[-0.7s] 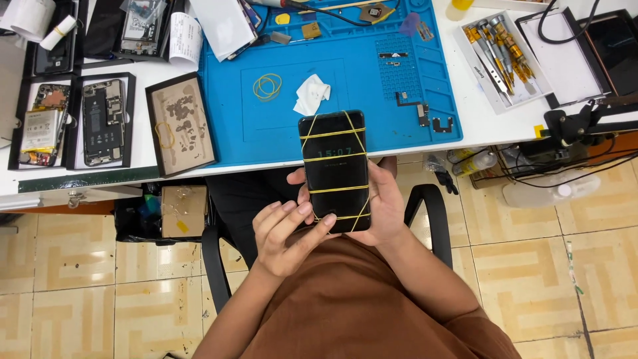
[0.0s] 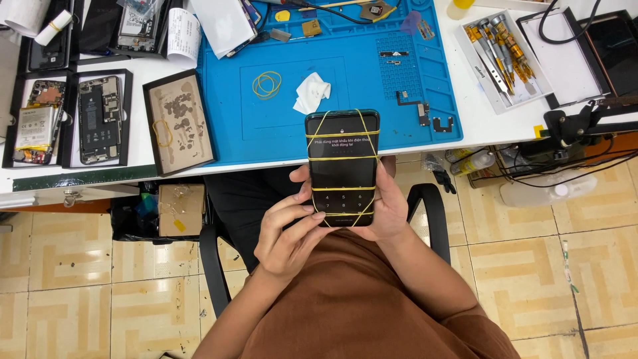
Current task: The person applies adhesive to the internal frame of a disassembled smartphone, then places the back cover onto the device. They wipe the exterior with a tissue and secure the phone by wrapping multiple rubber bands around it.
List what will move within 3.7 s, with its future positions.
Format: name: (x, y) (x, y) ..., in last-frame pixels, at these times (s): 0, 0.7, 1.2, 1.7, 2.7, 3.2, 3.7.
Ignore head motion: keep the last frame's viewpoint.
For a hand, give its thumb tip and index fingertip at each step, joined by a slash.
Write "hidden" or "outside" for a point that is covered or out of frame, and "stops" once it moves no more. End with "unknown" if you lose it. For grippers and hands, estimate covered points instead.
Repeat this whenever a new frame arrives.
smartphone wrapped in yellow rubber bands: (342, 169) (338, 178) (308, 187) (306, 199) (308, 205) (299, 184) (297, 192)
left hand: (333, 223)/(318, 215) (295, 218)/(273, 171) (299, 212)/(285, 140) (268, 189)/(289, 155) (264, 185)/(277, 175) (247, 163)/(261, 145) (248, 167)/(259, 154)
right hand: (379, 161)/(314, 150) (372, 164)/(306, 160) (308, 218)/(320, 153) (298, 228)/(306, 151) (319, 223)/(323, 196) (319, 228)/(330, 198) (316, 233)/(324, 210)

